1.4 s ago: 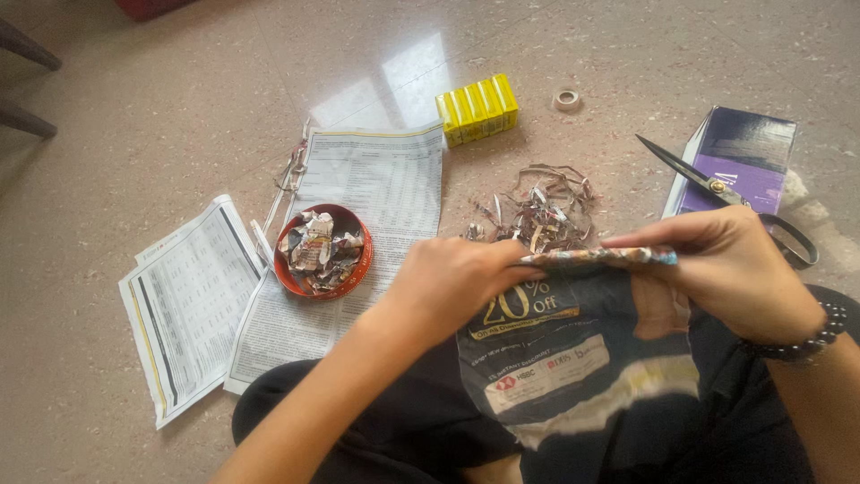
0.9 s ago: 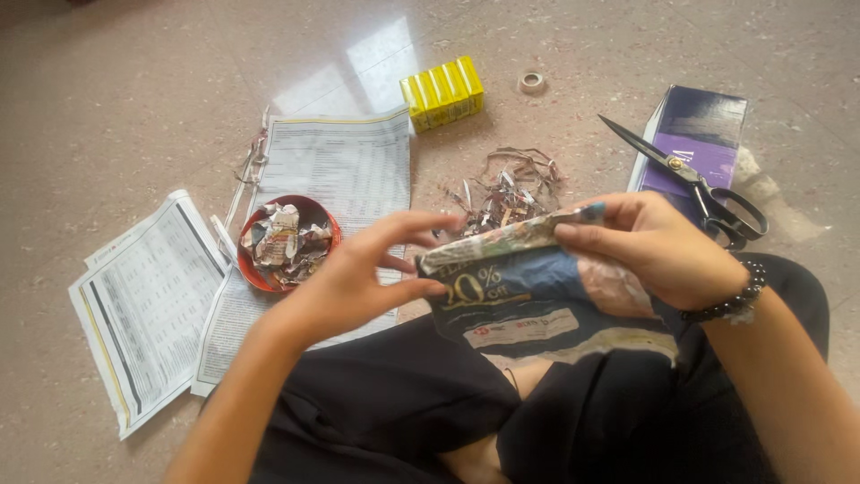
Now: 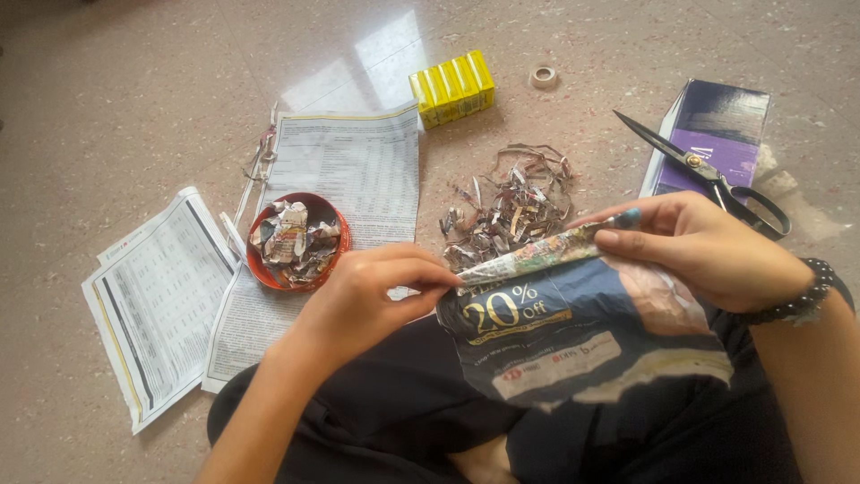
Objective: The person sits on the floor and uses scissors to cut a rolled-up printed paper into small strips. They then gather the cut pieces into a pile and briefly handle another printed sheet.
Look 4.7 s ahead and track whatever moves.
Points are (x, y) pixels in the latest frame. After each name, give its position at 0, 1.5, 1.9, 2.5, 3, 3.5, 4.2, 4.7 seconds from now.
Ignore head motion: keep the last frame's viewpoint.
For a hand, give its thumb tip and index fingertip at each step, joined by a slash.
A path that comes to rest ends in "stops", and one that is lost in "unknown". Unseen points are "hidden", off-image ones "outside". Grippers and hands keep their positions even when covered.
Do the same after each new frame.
printed newspaper piece: (578, 312) (536, 326) (516, 306) (499, 323) (507, 312) (501, 282) (500, 263) (493, 250)
left hand: (439, 300)/(453, 280) (492, 287)/(503, 270) (476, 261)/(482, 241) (476, 274)/(481, 251) (474, 253)/(469, 246) (447, 240)/(450, 222) (438, 232)/(444, 222) (448, 244)/(449, 217)
right hand: (602, 239)/(583, 240) (555, 271)/(533, 265) (536, 248)/(526, 238) (533, 263)/(515, 252) (519, 263)/(511, 252) (544, 251)/(525, 239) (540, 244)/(531, 230) (539, 239)/(530, 222)

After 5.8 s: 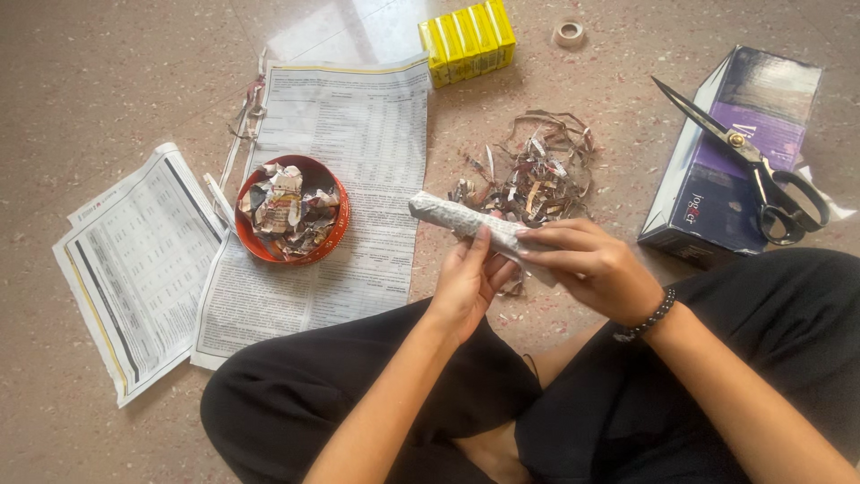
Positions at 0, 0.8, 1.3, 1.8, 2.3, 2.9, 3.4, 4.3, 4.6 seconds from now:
printed newspaper piece: (484, 231) (472, 235) (474, 243) (483, 260) (494, 232) (468, 235) (483, 238) (472, 229) (471, 243)
left hand: (479, 226)/(503, 226) (489, 234)/(498, 218) (441, 213)/(453, 207) (432, 218)/(440, 214) (481, 231)/(492, 225) (498, 242)/(494, 236) (506, 245)/(499, 231) (502, 242)/(489, 227) (516, 253)/(519, 244)
right hand: (544, 270)/(525, 255) (525, 273)/(517, 236) (536, 277)/(522, 266) (526, 287)/(518, 289) (537, 264)/(524, 262) (529, 264)/(519, 245) (535, 255)/(526, 231) (538, 260)/(528, 252) (540, 267)/(534, 262)

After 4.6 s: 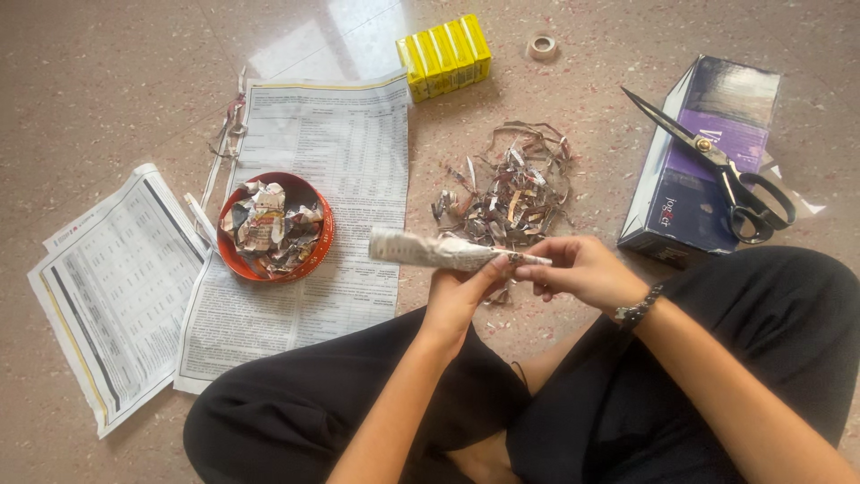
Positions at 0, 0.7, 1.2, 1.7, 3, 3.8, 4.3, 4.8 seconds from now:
printed newspaper piece: (457, 253) (417, 258) (398, 265) (402, 271) (428, 278) stops
large black scissors: (707, 148) (706, 150) (712, 116) (525, 335) (527, 324) (525, 332) stops
left hand: (501, 261)/(503, 252) (458, 251)/(455, 240) (437, 244)/(450, 243) (453, 251)/(459, 250) (480, 263)/(478, 257) (480, 263)/(475, 256) (480, 262)/(477, 257) (485, 265)/(482, 259)
right hand: (524, 273)/(519, 269) (744, 228)/(766, 198) (728, 207)/(741, 205) (565, 405)/(550, 406) (566, 389)/(554, 420) (561, 401)/(554, 427) (553, 399)/(558, 429) (556, 390)/(548, 426)

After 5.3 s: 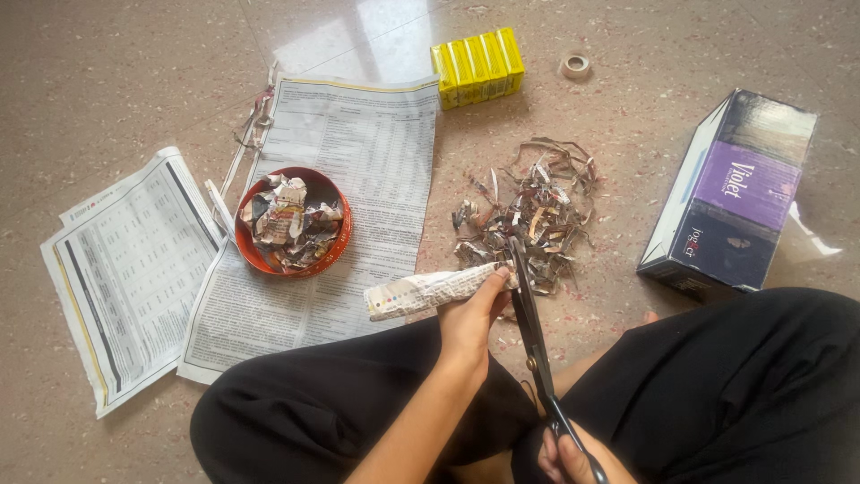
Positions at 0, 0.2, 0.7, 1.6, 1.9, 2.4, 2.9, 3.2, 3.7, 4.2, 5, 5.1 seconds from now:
printed newspaper piece: (441, 289) (447, 294) (451, 277) (460, 279) (445, 278) (453, 279) (452, 282) (449, 279) (444, 279) (447, 285) (446, 279) (441, 279)
large black scissors: (536, 356) (538, 350) (545, 349) (593, 286) (538, 361) (548, 347) (538, 338) (534, 352) (538, 348) (530, 352) (540, 344) (539, 353)
left hand: (502, 274)/(496, 268) (509, 281)/(505, 273) (504, 275)/(512, 278) (503, 271)/(503, 267) (494, 264)/(491, 256) (501, 269)/(500, 261) (498, 270)/(494, 264) (494, 269)/(490, 263) (490, 267)/(486, 262) (498, 273)/(498, 268) (484, 268)/(492, 271) (481, 266)/(485, 265)
right hand: (567, 427)/(550, 456) (564, 418)/(552, 452) (555, 415)/(563, 450) (582, 351)/(580, 367) (557, 457)/(541, 457) (576, 433)/(554, 448) (552, 411)/(557, 446) (561, 416)/(547, 451) (561, 418)/(554, 453) (558, 420)/(546, 454) (555, 419)/(557, 450) (564, 423)/(553, 457)

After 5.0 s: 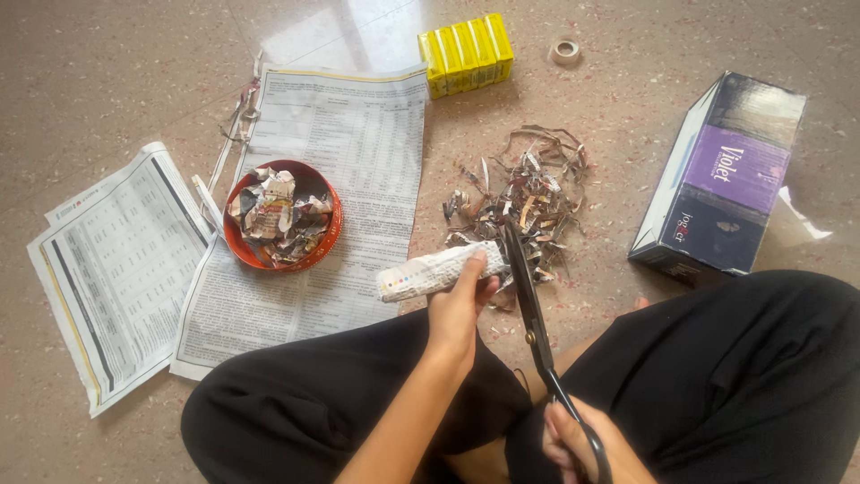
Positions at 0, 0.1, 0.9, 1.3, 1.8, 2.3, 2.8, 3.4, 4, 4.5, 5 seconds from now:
printed newspaper piece: (441, 270) (435, 270) (429, 256) (488, 274) (486, 277) (502, 282) (520, 291) (524, 286) (478, 255) (457, 263) (458, 273)
large black scissors: (536, 333) (535, 343) (538, 336) (570, 240) (565, 229) (567, 228) (585, 212) (582, 212) (596, 257) (530, 338) (531, 322)
left hand: (478, 259)/(487, 261) (475, 257)/(480, 255) (474, 256)/(484, 263) (535, 284)/(535, 281) (539, 283)/(540, 284) (530, 279)/(526, 271) (569, 336)/(556, 254) (559, 319)/(559, 264) (518, 273)/(514, 241) (493, 262)/(486, 251) (494, 271)/(483, 258)
right hand: (552, 407)/(554, 438) (560, 411)/(550, 444) (544, 402)/(556, 441) (551, 309)/(544, 307) (552, 296)/(549, 289) (558, 294)/(556, 290) (582, 279)/(576, 294) (584, 283)/(584, 296) (613, 331)/(589, 343) (559, 428)/(528, 410) (544, 396)/(550, 425)

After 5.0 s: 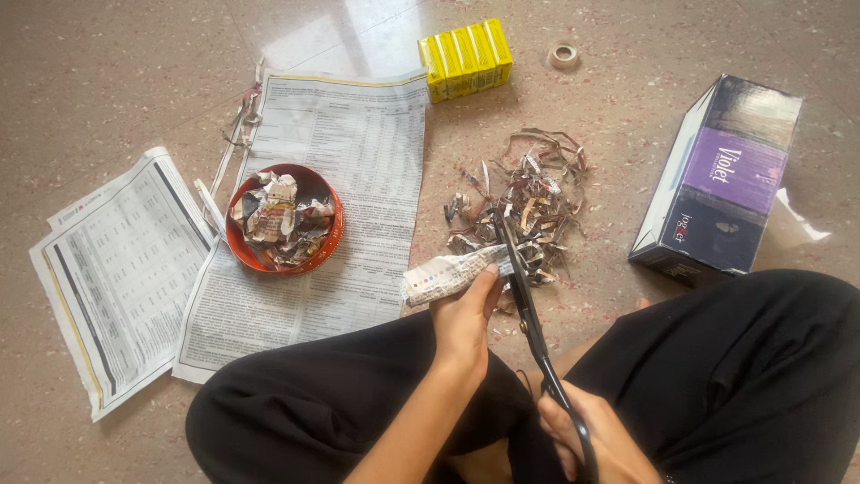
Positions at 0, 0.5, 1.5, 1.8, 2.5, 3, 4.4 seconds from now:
printed newspaper piece: (457, 274) (448, 270) (474, 281) (506, 295) (471, 272) (462, 278) (462, 277)
large black scissors: (529, 323) (528, 344) (548, 291) (599, 214) (581, 243) (534, 338) (526, 334)
left hand: (492, 272)/(482, 259) (481, 267)/(475, 259) (508, 281)/(505, 273) (543, 304)/(544, 288) (486, 263)/(483, 258) (478, 267)/(474, 260) (480, 268)/(472, 259)
right hand: (543, 396)/(549, 425) (552, 416)/(543, 445) (546, 363)/(534, 371) (563, 283)/(556, 282) (580, 317)/(574, 332) (561, 415)/(543, 425) (536, 409)/(543, 434)

